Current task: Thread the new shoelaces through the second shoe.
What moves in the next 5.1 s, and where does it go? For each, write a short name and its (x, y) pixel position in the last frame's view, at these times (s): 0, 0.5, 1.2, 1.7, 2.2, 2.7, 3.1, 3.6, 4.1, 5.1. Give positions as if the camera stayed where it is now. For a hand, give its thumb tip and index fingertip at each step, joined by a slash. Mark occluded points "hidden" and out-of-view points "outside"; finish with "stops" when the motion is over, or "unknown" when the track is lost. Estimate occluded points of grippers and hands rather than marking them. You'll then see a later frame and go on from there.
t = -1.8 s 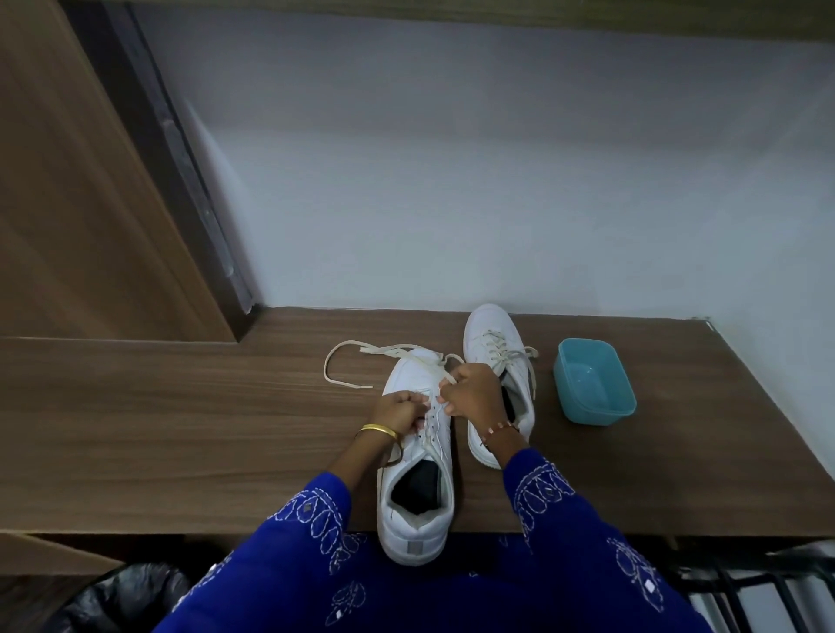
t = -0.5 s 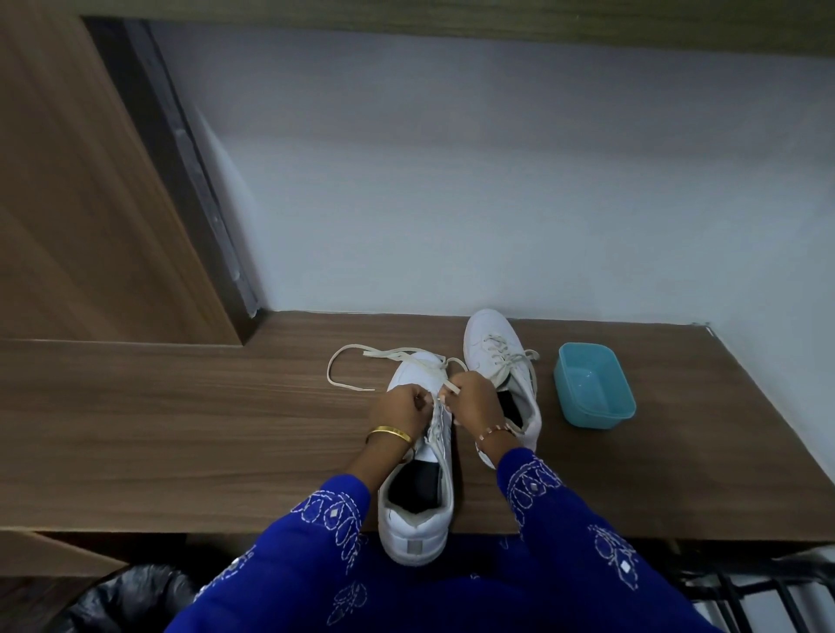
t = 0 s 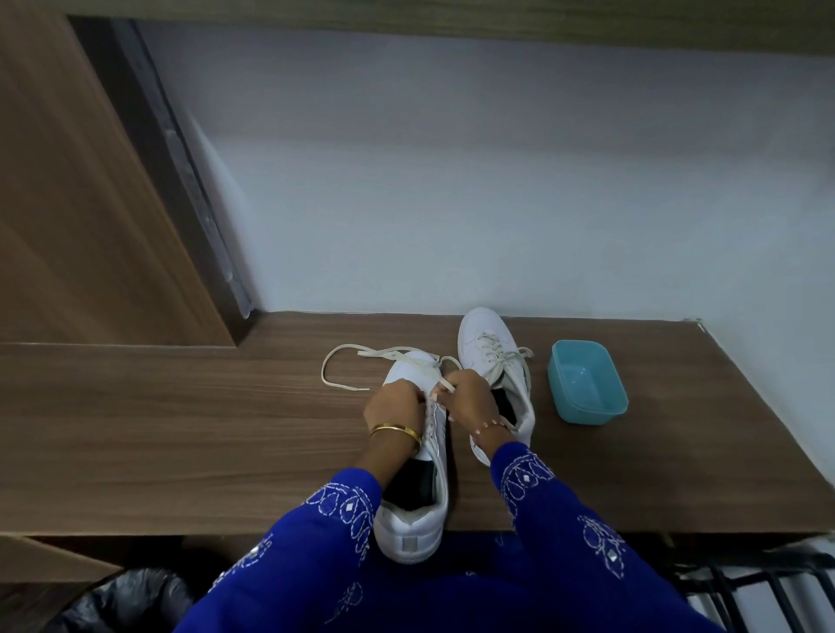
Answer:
cream shoelace: (402, 354) (408, 352) (421, 350) (414, 353) (431, 365) (432, 347) (430, 384) (431, 359) (446, 390) (420, 413)
left hand: (413, 391)/(415, 398) (412, 402)/(417, 413) (396, 329)/(398, 339) (395, 339)/(397, 350) (414, 410)/(409, 382) (412, 410)/(411, 381) (412, 416)/(410, 383) (413, 417)/(410, 382) (412, 415)/(410, 383) (407, 416)/(400, 383)
right hand: (435, 393)/(437, 398) (445, 406)/(447, 390) (436, 412)/(432, 402) (414, 388)/(420, 405) (430, 349)/(433, 365) (468, 273)/(456, 284) (411, 404)/(440, 410) (437, 325)/(437, 336) (485, 343)/(491, 356) (424, 378)/(436, 382)

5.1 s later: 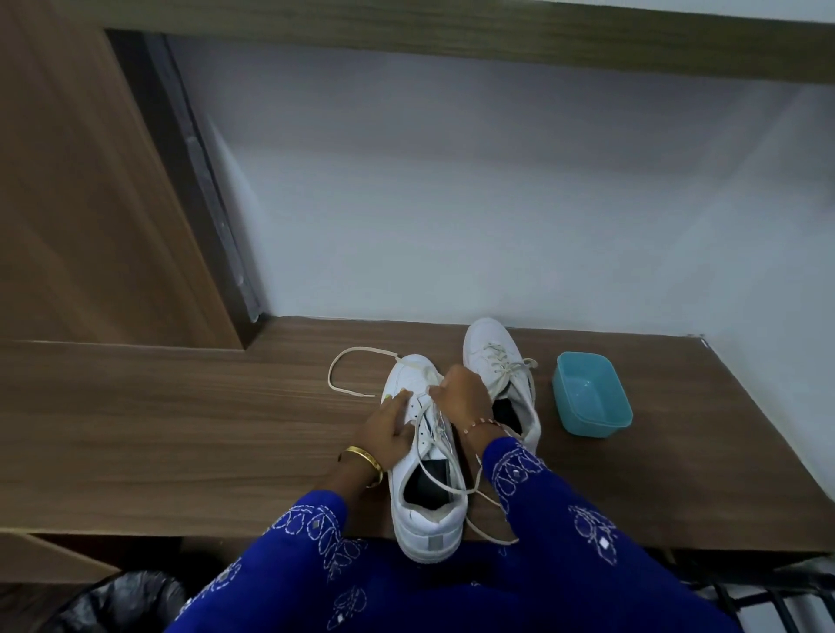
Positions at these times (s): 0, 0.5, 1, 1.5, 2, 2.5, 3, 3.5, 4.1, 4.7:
cream shoelace: (425, 420) (422, 418) (440, 361) (447, 350) (411, 381) (440, 385) (431, 378) (431, 379) (419, 386) (412, 394)
left hand: (412, 423)/(406, 390) (404, 411)/(405, 384) (420, 357)/(428, 310) (407, 336)/(415, 360) (374, 295)/(397, 300) (364, 287)/(389, 288) (401, 401)/(409, 395) (422, 405)/(403, 392) (409, 416)/(400, 419) (397, 411)/(393, 425)
right hand: (430, 386)/(442, 390) (426, 377)/(432, 381) (438, 270)/(432, 287) (477, 247)/(464, 249) (400, 401)/(403, 394) (448, 372)/(458, 391) (463, 350)/(459, 351) (447, 367)/(449, 367) (433, 368)/(428, 366) (431, 383)/(429, 386)

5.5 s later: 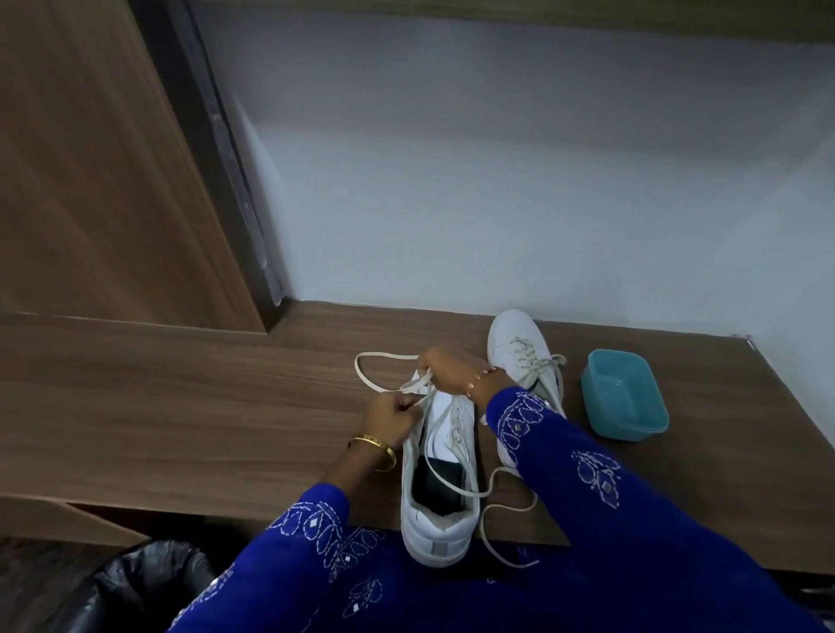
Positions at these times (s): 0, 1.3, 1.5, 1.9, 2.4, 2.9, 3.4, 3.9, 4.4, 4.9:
white sneaker: (440, 461) (437, 462) (437, 461) (437, 463) (436, 462) (438, 463) (438, 460) (439, 461) (442, 460) (450, 448)
cream shoelace: (423, 394) (422, 398) (422, 398) (421, 397) (423, 400) (425, 400) (430, 401) (430, 403) (434, 400) (455, 372)
left hand: (420, 409)/(428, 419) (418, 410)/(420, 425) (416, 412)/(409, 425) (424, 408)/(431, 416) (422, 411)/(427, 424) (425, 410)/(421, 418) (422, 411)/(423, 427) (420, 411)/(429, 404) (425, 403)/(427, 407) (441, 389)/(441, 405)
right hand: (437, 377)/(429, 378) (450, 367)/(456, 363) (447, 366)/(452, 366) (433, 397)/(440, 389) (453, 366)/(458, 360) (454, 383)/(459, 401) (448, 379)/(456, 389) (451, 386)/(449, 387) (460, 360)/(459, 373) (507, 248)/(512, 266)

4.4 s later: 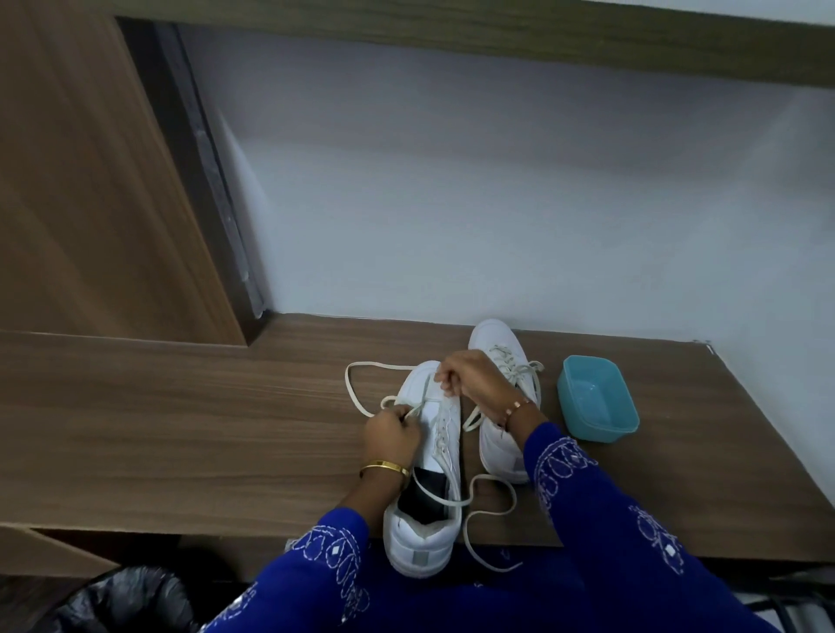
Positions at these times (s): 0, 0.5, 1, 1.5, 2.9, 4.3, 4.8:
cream shoelace: (417, 407) (439, 376) (429, 401) (423, 386) (417, 406) (457, 415) (448, 425)
left hand: (409, 411)/(411, 415) (425, 396)/(424, 413) (420, 366)/(430, 382) (389, 316)/(405, 331) (404, 369)/(407, 367) (435, 416)/(433, 406) (435, 422)/(434, 410)
right hand: (442, 368)/(442, 380) (485, 258)/(491, 275) (460, 319)/(454, 343) (451, 428)/(465, 434) (448, 390)/(457, 401) (490, 335)/(479, 361) (461, 442)/(475, 466)

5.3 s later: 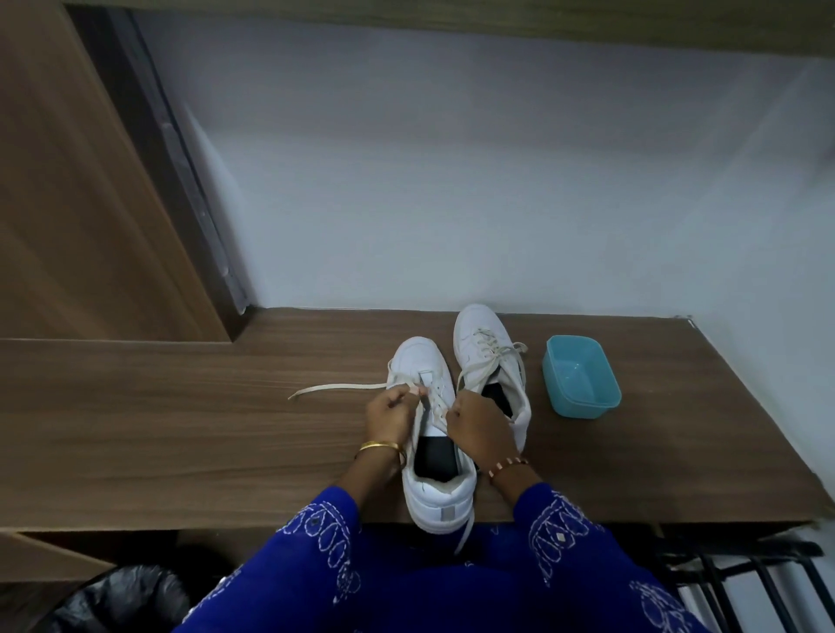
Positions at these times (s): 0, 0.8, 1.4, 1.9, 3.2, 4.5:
left hand: (418, 391)/(425, 388) (408, 389)/(408, 395) (404, 370)/(407, 367) (411, 380)/(408, 379) (413, 390)/(406, 371) (372, 340)/(383, 342)
right hand: (453, 407)/(462, 422) (458, 373)/(449, 379) (446, 361)/(446, 366) (444, 354)/(441, 355) (420, 333)/(425, 340) (434, 402)/(447, 420)

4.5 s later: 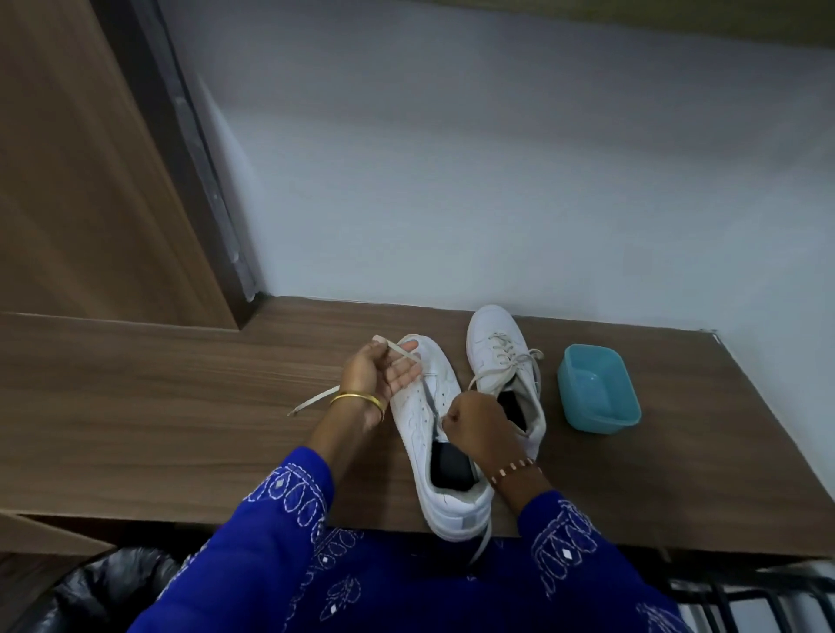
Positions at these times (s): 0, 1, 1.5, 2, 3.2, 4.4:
cream shoelace: (427, 389) (430, 402) (443, 395) (454, 380) (418, 381) (460, 349)
left hand: (386, 341)/(397, 344) (434, 410)/(429, 377) (442, 392)/(445, 376) (439, 396)/(431, 368) (394, 356)/(406, 369) (414, 328)/(403, 378)
right hand: (446, 410)/(459, 429) (445, 429)/(446, 419) (455, 413)/(465, 421) (487, 305)/(491, 319) (456, 417)/(443, 395) (482, 238)/(475, 203)

